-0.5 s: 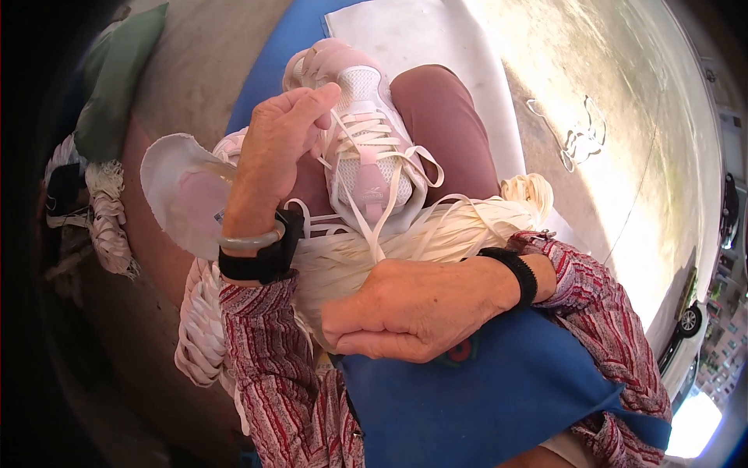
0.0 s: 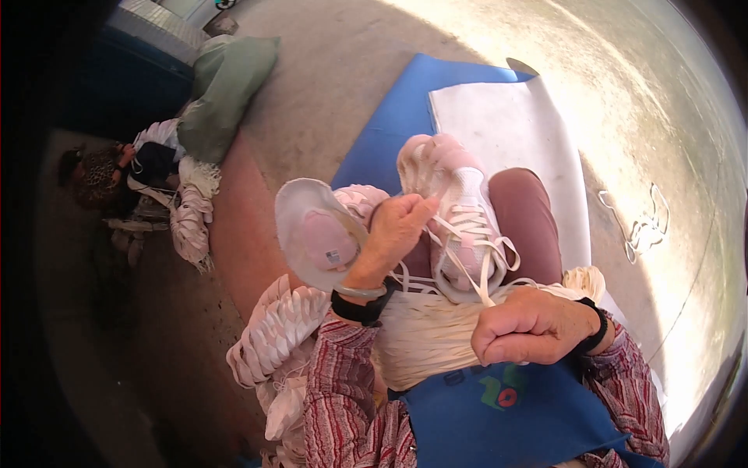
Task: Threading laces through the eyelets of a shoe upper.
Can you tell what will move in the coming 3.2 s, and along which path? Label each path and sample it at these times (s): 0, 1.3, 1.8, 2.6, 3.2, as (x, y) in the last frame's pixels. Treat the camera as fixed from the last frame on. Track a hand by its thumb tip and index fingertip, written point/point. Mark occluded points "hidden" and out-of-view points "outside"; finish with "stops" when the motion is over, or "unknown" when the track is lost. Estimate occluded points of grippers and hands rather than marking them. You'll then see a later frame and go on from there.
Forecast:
left hand: (432, 202)/(427, 224) (457, 268)/(457, 277) (438, 265)/(442, 277) (471, 288)/(471, 306) (505, 307)/(504, 328)
right hand: (488, 355)/(488, 360) (498, 247)/(501, 235) (490, 225)/(494, 216) (519, 252)/(518, 252) (486, 291)/(473, 268)

